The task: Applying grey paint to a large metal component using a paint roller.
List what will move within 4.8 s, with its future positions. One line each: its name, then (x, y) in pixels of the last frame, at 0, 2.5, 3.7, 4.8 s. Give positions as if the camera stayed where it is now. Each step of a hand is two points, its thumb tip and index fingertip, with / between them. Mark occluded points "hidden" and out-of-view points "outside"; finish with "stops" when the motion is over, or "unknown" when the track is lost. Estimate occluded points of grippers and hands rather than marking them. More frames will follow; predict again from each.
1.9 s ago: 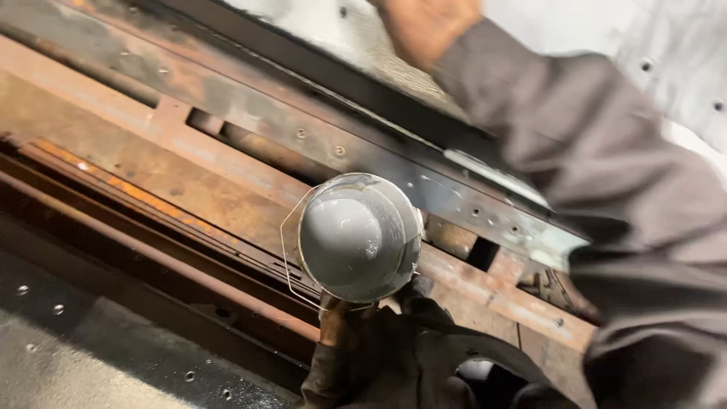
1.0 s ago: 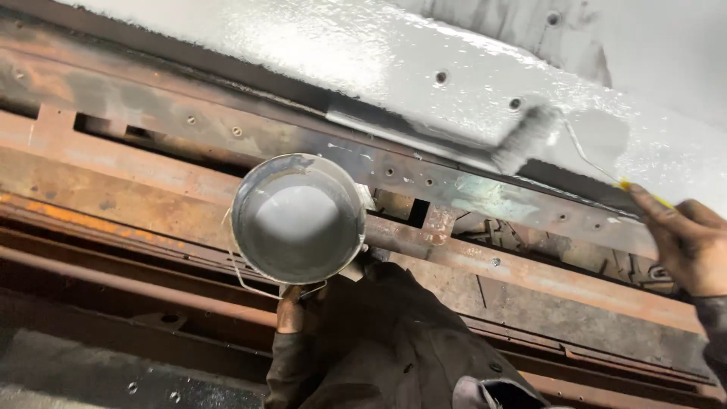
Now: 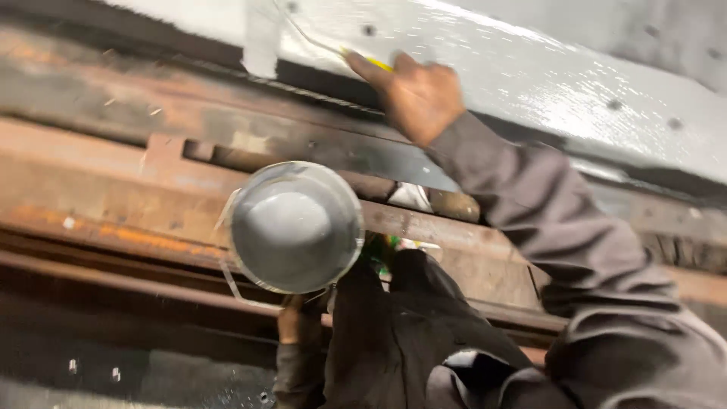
metal paint bucket: (295, 228) (251, 199) (108, 182) (117, 170)
yellow-handled paint roller: (318, 44) (458, 30) outside outside
left hand: (319, 308)/(310, 290) (238, 263)/(253, 254) (118, 254)/(115, 241) (140, 245)/(138, 231)
right hand: (394, 86)/(354, 55) (499, 65)/(487, 37) outside outside

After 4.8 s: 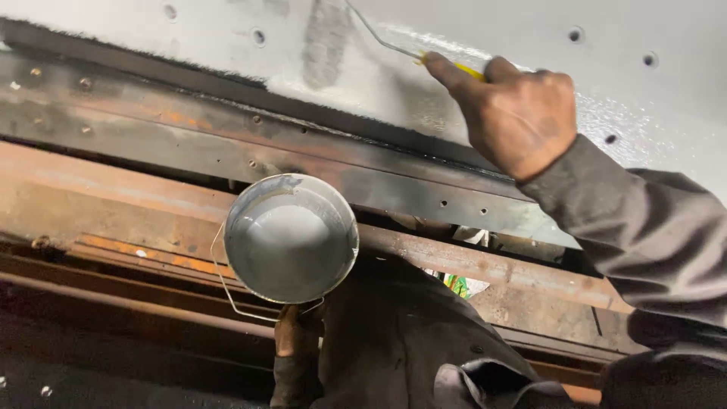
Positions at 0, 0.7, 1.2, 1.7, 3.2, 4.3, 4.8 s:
metal paint bucket: (291, 240) (282, 233) (247, 227) (207, 221) (180, 216) (176, 210) (156, 215)
yellow-handled paint roller: (392, 48) (311, 222) (238, 235) (212, 244) (175, 232) (238, 214) (234, 225)
left hand: (318, 317)/(314, 301) (298, 305)/(275, 282) (250, 302)/(234, 279) (183, 294)/(177, 265) (162, 291)/(168, 270) (147, 277)/(163, 257) (161, 300)/(149, 274)
right hand: (466, 81)/(431, 53) (358, 212)/(342, 213) (289, 245)/(263, 231) (244, 256)/(250, 225) (242, 256)/(224, 234) (275, 255)/(291, 230) (266, 258)/(280, 241)

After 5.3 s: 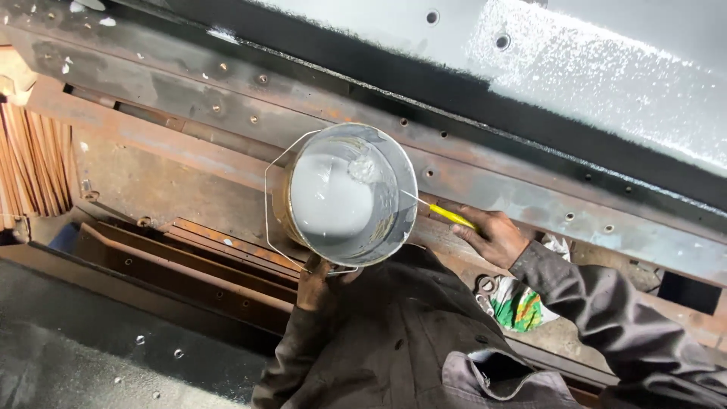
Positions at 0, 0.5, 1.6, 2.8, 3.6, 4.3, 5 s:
metal paint bucket: (348, 195) (374, 182) (233, 160) (265, 170) (275, 167) (271, 165) (191, 153)
yellow-handled paint roller: (412, 197) (589, 76) hidden outside (561, 97) (442, 50) outside
left hand: (337, 269)/(338, 251) (357, 245)/(365, 235) (246, 228)/(245, 212) (273, 228)/(280, 223) (273, 223)/(292, 222) (284, 238)/(285, 226) (201, 234)/(203, 211)
right hand: (454, 230)/(453, 208) (647, 136)/(638, 107) unknown

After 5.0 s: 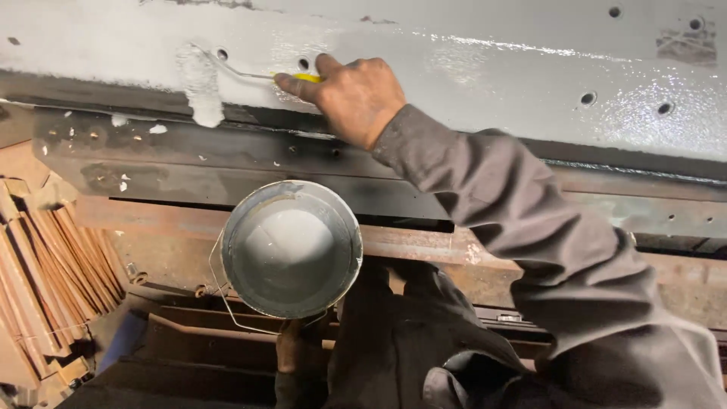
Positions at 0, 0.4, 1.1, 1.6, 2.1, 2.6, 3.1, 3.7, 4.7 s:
metal paint bucket: (291, 250) (288, 238) (323, 245) (299, 250) (227, 243) (197, 236) (158, 233) (32, 235) (74, 223)
yellow-handled paint roller: (252, 76) (608, 95) outside (417, 53) outside (328, 93) (134, 87) outside outside
left hand: (329, 333)/(320, 307) (313, 354)/(310, 338) (340, 342)/(343, 330) (330, 322)/(325, 308) (246, 319)/(244, 303) (228, 306)/(221, 298) (183, 303)/(178, 294) (80, 313)/(72, 293) (86, 303)/(85, 288)
right hand: (330, 93)/(277, 73) (692, 129)/(661, 102) outside (496, 77)/(477, 57) (104, 41)/(40, 23) (389, 130)/(362, 114) (186, 113)/(162, 92) outside outside

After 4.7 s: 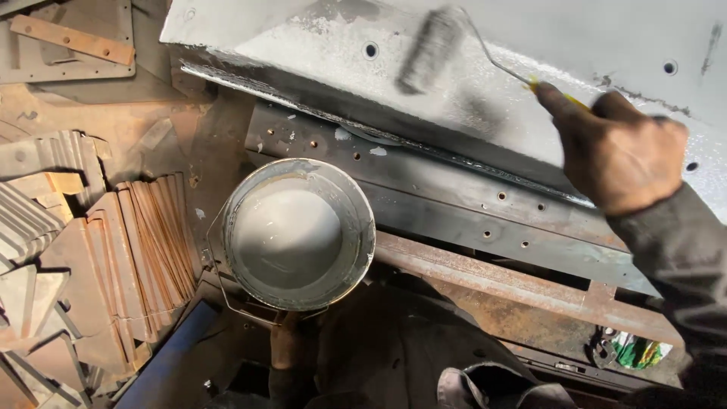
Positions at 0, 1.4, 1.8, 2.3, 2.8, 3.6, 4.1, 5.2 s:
metal paint bucket: (299, 235) (292, 232) (297, 220) (316, 216) (308, 234) (280, 226) (216, 209) (134, 164)
yellow-handled paint roller: (500, 66) (538, 59) (476, 28) hidden hidden (256, 35) (206, 204) (82, 171)
left hand: (309, 320)/(307, 305) (283, 272)/(292, 257) (287, 280)/(296, 265) (334, 295)/(344, 281) (346, 328)/(355, 315) (278, 294)/(281, 279) (217, 285)/(200, 259) (109, 240)/(106, 218)
right hand: (554, 112)/(538, 82) (609, 95)/(577, 69) (547, 55)/(519, 29) unknown

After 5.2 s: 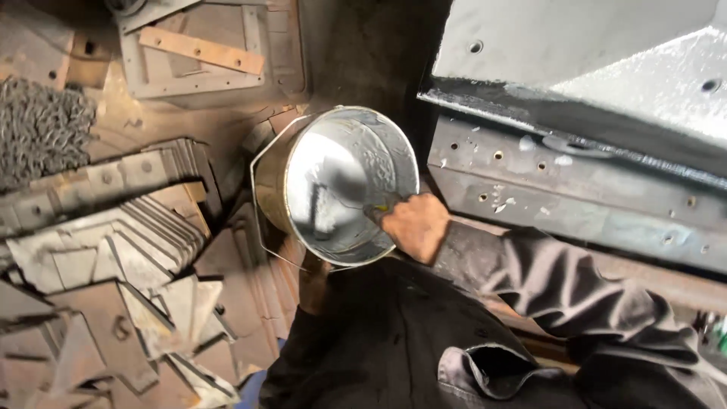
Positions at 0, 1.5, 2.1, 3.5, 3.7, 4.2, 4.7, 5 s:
metal paint bucket: (341, 186) (314, 42) (327, 10) outside outside outside outside outside
yellow-handled paint roller: (354, 207) (338, 68) (330, 12) (348, 18) (354, 7) (359, 0) outside outside
left hand: (329, 262)/(320, 240) (260, 81)/(276, 78) (250, 18)/(272, 36) outside outside outside outside outside
right hand: (403, 223)/(380, 212) (357, 123)/(372, 111) (312, 53)/(329, 37) (439, 54)/(446, 23) (437, 49)/(447, 22) (429, 56)/(438, 33) (435, 67)/(441, 43) (424, 110)/(436, 100)

